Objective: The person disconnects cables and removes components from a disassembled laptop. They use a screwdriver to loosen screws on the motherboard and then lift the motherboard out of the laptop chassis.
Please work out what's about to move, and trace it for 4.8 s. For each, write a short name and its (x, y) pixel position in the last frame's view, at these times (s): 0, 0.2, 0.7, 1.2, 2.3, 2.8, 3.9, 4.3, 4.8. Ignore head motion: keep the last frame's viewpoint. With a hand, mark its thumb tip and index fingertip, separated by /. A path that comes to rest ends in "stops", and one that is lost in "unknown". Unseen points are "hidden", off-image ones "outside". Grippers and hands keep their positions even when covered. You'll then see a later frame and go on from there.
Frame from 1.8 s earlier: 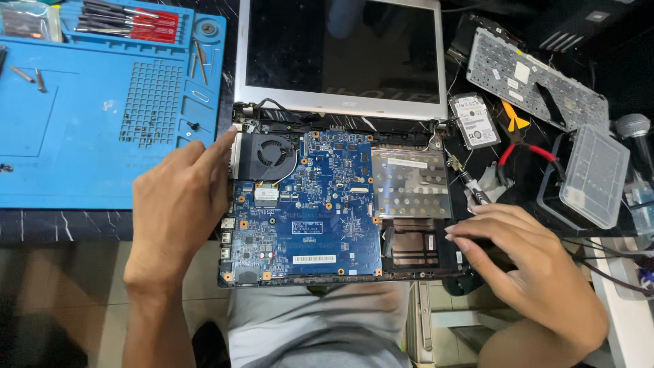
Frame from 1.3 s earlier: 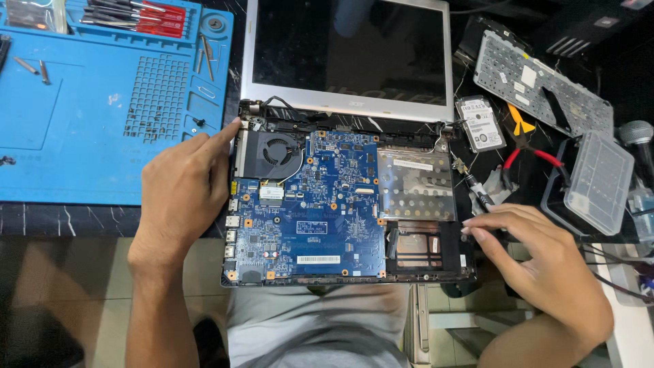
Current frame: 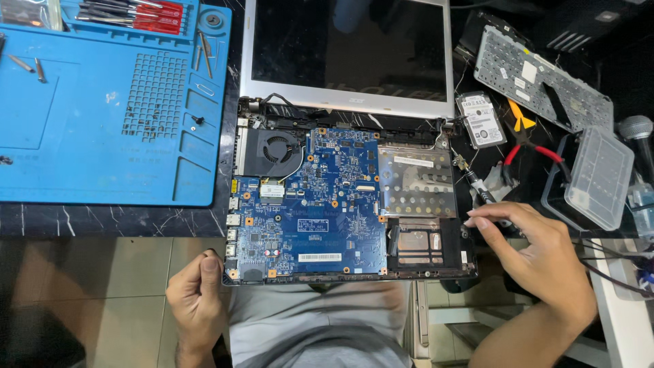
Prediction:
left hand: (209, 258)/(215, 288) (209, 258)/(218, 285) (208, 258)/(216, 287) (188, 233)/(186, 229) (205, 209)/(205, 208) (237, 110)/(243, 91) (237, 90)/(250, 90) (216, 78)/(240, 86) (219, 79)/(242, 88)
right hand: (479, 225)/(472, 218) (480, 225)/(471, 219) (478, 223)/(469, 214) (307, 91)/(284, 83) (270, 121)/(267, 102) (276, 124)/(269, 101) (286, 121)/(272, 98) stops

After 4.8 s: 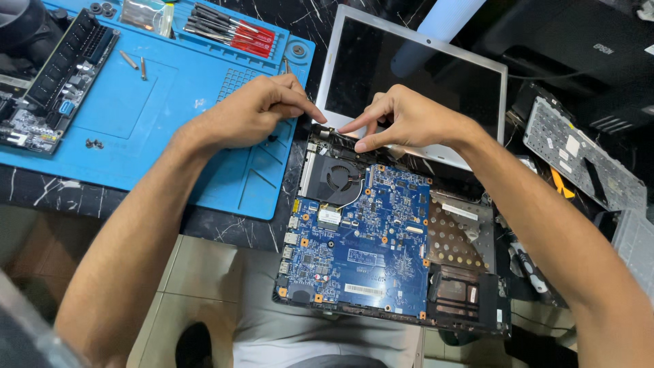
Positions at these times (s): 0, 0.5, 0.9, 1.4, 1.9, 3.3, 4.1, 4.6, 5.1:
left hand: (302, 106)/(322, 118) (303, 108)/(323, 119) (303, 106)/(324, 118) (304, 108)/(324, 119) (305, 108)/(324, 121) (476, 245)/(490, 212) (474, 237)/(477, 199) (443, 240)/(467, 193) (452, 244)/(472, 194)
right hand: (355, 152)/(341, 129) (355, 153)/(341, 130) (356, 153)/(342, 130) (355, 153)/(342, 131) (355, 155)/(343, 132) (502, 247)/(499, 209) (499, 254)/(508, 211) (465, 247)/(487, 209) (470, 238)/(490, 211)

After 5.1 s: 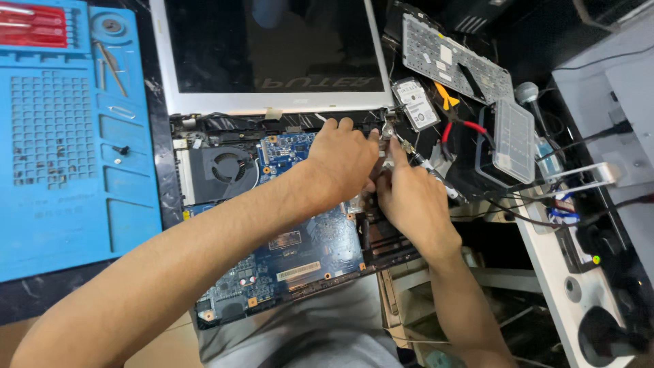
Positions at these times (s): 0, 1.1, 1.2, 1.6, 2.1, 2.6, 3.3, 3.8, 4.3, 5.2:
left hand: (371, 187)/(373, 133) (371, 186)/(373, 137) (371, 186)/(371, 138) (371, 186)/(373, 137) (371, 186)/(379, 138) (372, 185)/(375, 139) (371, 186)/(377, 137) (370, 185)/(380, 136) (372, 184)/(379, 130) (174, 114)/(196, 103)
right hand: (383, 177)/(393, 144) (384, 171)/(389, 139) (385, 171)/(389, 139) (385, 170)/(390, 139) (385, 170)/(389, 140) (384, 170)/(388, 141) (386, 168)/(390, 140) (383, 171)/(389, 142) (387, 170)/(388, 144) (415, 131)/(414, 112)

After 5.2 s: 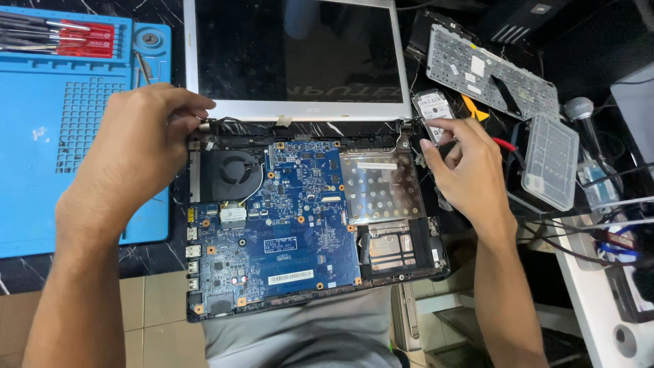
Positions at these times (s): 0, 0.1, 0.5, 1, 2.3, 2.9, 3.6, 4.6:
left hand: (187, 119)/(209, 109) (190, 128)/(207, 116) (198, 124)/(212, 118) (202, 122)/(211, 115) (176, 115)/(176, 128) (168, 116)/(174, 127) (220, 141)/(210, 127) (294, 189)/(351, 173)
right hand: (427, 145)/(429, 125) (423, 138)/(423, 126) (414, 131)/(420, 119) (413, 126)/(419, 120) (195, 125)/(201, 117) (197, 119)/(202, 123) (282, 158)/(270, 136) (430, 144)/(411, 135)

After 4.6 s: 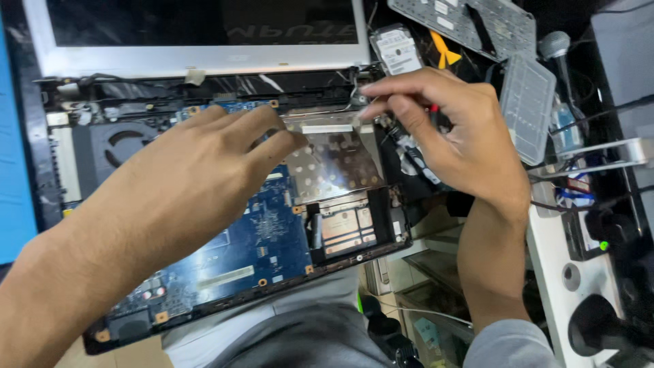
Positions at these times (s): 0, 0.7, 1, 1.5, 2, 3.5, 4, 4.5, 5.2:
black and silver screwdriver: hidden (410, 143) (426, 127) (348, 156) (287, 169) (154, 128) (162, 141) (180, 139) (124, 163)
left hand: (222, 168)/(294, 142) (275, 140)/(319, 119) (256, 136)/(311, 117) (248, 184)/(245, 143) (203, 166)/(200, 167) (13, 183)/(42, 157) (75, 201)/(91, 179) (29, 222)/(94, 179) (22, 225)/(79, 166)
right hand: (389, 102)/(366, 89) (396, 142)/(406, 138) (419, 124)/(425, 121) (333, 160)/(331, 149) (271, 171)/(274, 163) (148, 124)/(186, 71) (160, 144)/(197, 94) (178, 142)/(210, 103) (118, 176)/(110, 141)

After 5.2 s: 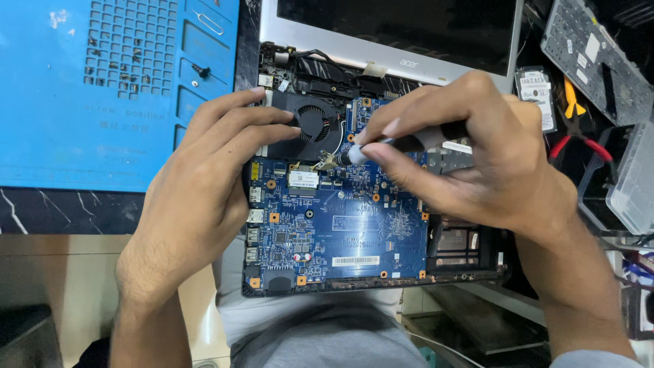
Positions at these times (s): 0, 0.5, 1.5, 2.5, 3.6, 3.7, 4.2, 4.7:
black and silver screwdriver: (388, 146) (358, 151) (376, 140) (386, 144) (405, 141) (422, 136) (519, 142) (527, 146)
left hand: (226, 170)/(292, 131) (227, 172)/(291, 133) (225, 175)/(291, 134) (237, 174)/(301, 154) (241, 162)/(307, 139) (263, 142)/(300, 123) (410, 202)/(410, 187) (442, 180)/(445, 180)
right hand: (366, 154)/(398, 125) (370, 153)/(340, 129) (357, 154)/(372, 113) (365, 162)/(384, 118) (388, 159)/(410, 112) (416, 144)/(451, 109) (581, 134)/(598, 118) (556, 149)/(584, 134)

